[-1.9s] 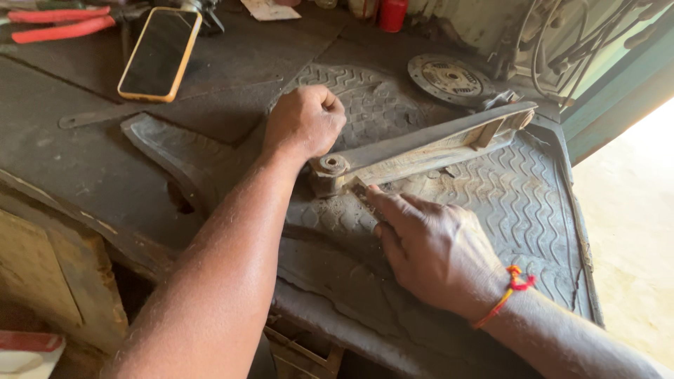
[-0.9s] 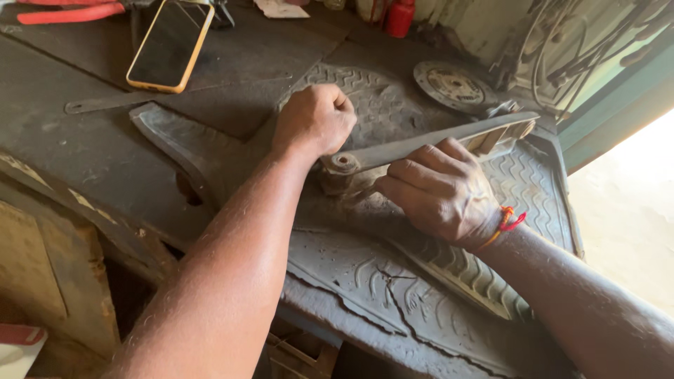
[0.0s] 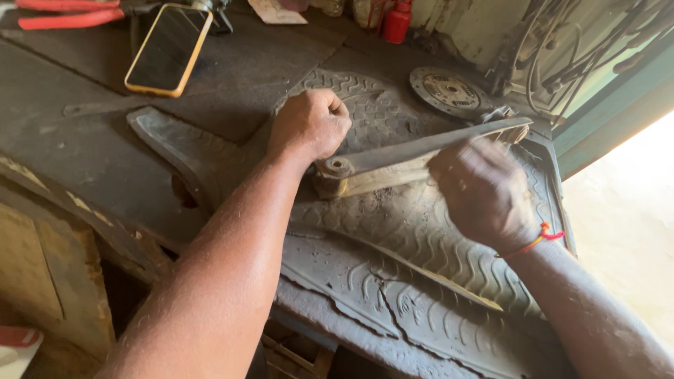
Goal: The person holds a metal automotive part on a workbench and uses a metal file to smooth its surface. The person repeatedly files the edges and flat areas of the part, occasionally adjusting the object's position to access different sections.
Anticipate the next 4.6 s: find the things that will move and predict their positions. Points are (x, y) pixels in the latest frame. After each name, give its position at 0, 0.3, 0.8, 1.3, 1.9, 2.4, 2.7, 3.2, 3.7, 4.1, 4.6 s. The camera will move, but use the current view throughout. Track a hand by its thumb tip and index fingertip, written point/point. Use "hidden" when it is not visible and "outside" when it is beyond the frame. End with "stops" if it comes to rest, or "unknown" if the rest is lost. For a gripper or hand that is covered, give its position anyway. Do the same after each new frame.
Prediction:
flat metal file blade: (437, 164) (460, 154) (466, 162) (447, 171) (457, 162) (424, 169) (423, 168) (431, 172) (451, 167) (462, 162) (431, 174)
right hand: (436, 172)/(435, 168) (449, 164)/(473, 141) (464, 164)/(466, 150) (437, 174)/(441, 162) (449, 162)/(453, 149) (421, 171)/(424, 159) (420, 172)/(419, 161) (420, 177)/(422, 163) (439, 174)/(444, 161) (452, 169)/(458, 157) (421, 179)/(425, 167)

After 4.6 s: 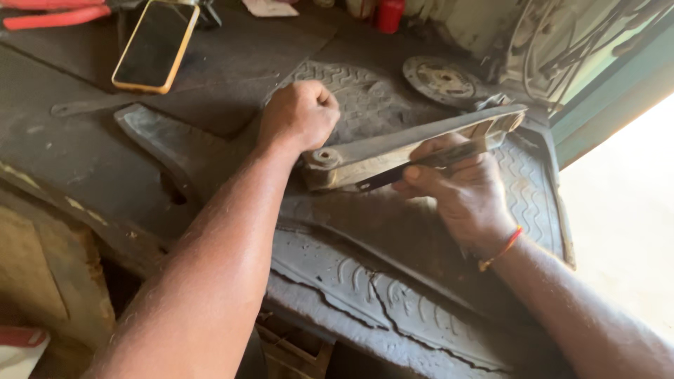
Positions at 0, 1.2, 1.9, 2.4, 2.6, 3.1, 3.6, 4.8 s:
flat metal file blade: (423, 165) (445, 149) (504, 170) (440, 179) (450, 170) (432, 166) (439, 162) (433, 160)
right hand: (413, 171)/(417, 158) (454, 129)/(448, 136) (551, 99)/(502, 115) (441, 182)/(444, 176) (445, 180)/(447, 161) (437, 176)/(425, 165) (441, 167)/(435, 153) (443, 167)/(440, 158)

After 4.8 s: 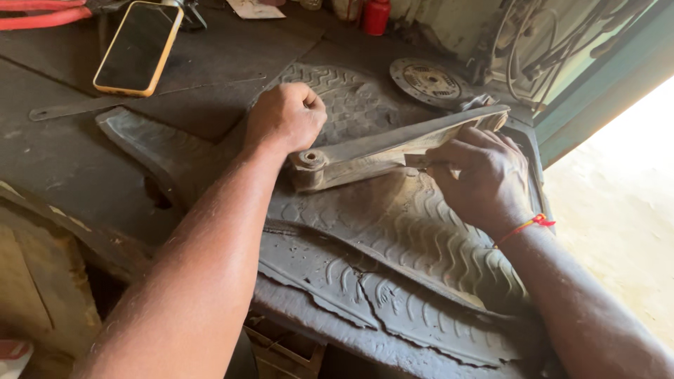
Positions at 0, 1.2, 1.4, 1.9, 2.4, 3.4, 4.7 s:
flat metal file blade: (423, 161) (407, 165) (373, 173) (374, 176) (369, 176) (346, 183) (391, 169)
right hand: (433, 167)/(430, 159) (417, 172)/(409, 162) (393, 185)/(387, 180) (387, 184)/(385, 179) (386, 181)/(381, 183) (364, 195)/(358, 184) (400, 174)/(399, 172)

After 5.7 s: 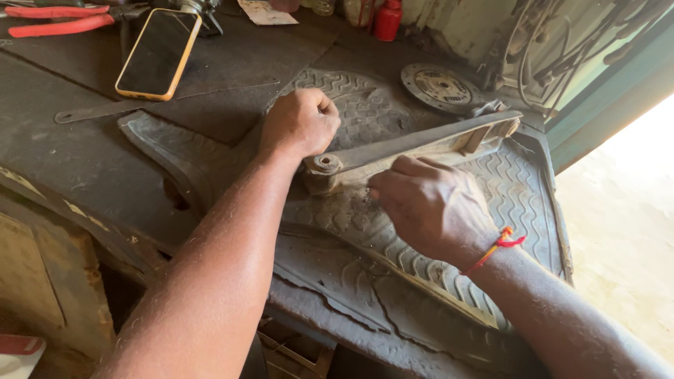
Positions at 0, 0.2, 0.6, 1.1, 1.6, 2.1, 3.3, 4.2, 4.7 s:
flat metal file blade: (364, 186) (397, 177) (395, 181) (358, 183) (377, 179) (402, 169) (371, 174) (357, 179) (376, 175)
right hand: (384, 199)/(383, 193) (408, 186)/(399, 170) (413, 193)/(407, 181) (399, 200)/(369, 181) (407, 195)/(385, 176) (429, 179)/(408, 167) (392, 185)/(378, 172) (392, 198)/(371, 179) (405, 191)/(389, 179)

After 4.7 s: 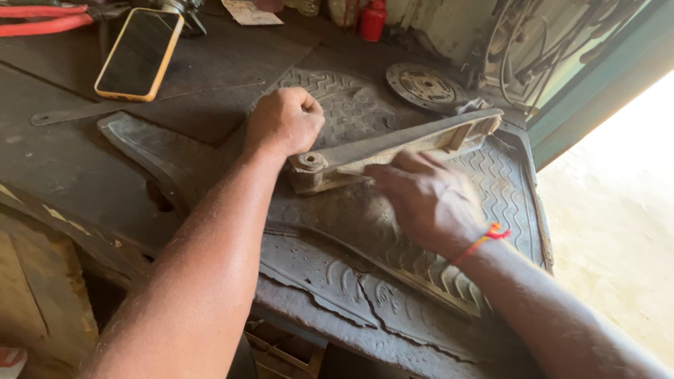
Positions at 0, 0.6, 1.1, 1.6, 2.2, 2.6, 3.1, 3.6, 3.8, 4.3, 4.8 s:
dusty metal swing arm part: (400, 145) (393, 151) (390, 149) (389, 149) (390, 161) (401, 148) (407, 155) (428, 159) (420, 173) (404, 151) (405, 153)
flat metal file blade: (360, 175) (418, 159) (402, 161) (388, 170) (497, 121) (505, 121) (529, 119) (560, 117) (544, 113) (550, 113) (495, 117)
left hand: (313, 114)/(317, 118) (312, 113)/(313, 117) (312, 114)/(312, 118) (312, 115)/(311, 118) (334, 135)/(326, 144) (359, 152)/(355, 134) (377, 178)/(348, 152) (398, 206)/(364, 139) (379, 208)/(347, 162) (384, 144)/(343, 162) (360, 122)/(345, 128)
right hand: (389, 190)/(373, 178) (437, 164)/(432, 160) (415, 175)/(402, 162) (396, 182)/(387, 169) (483, 128)/(487, 136) (493, 121)/(493, 139) (518, 114)/(504, 148) (555, 113)/(531, 142) (539, 111)/(524, 139) (549, 110)/(539, 119) (502, 125)/(510, 133)

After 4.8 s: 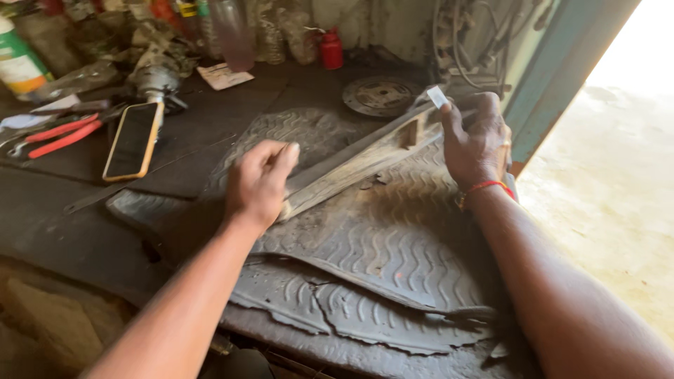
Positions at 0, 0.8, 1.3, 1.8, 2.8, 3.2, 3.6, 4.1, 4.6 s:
flat metal file blade: (441, 102) (420, 144) (408, 150) (413, 147) (387, 159) (378, 164) (359, 174) (421, 141) (443, 135)
left hand: (297, 147)/(294, 154) (282, 148)/(288, 153) stops
right hand: (447, 108)/(464, 112) (425, 148)/(421, 134) (412, 153)/(400, 148) (418, 149)/(416, 149) (399, 161)/(385, 156) (392, 167)/(385, 165) (366, 176)/(367, 173) (425, 151)/(430, 151) (430, 126)/(440, 121)

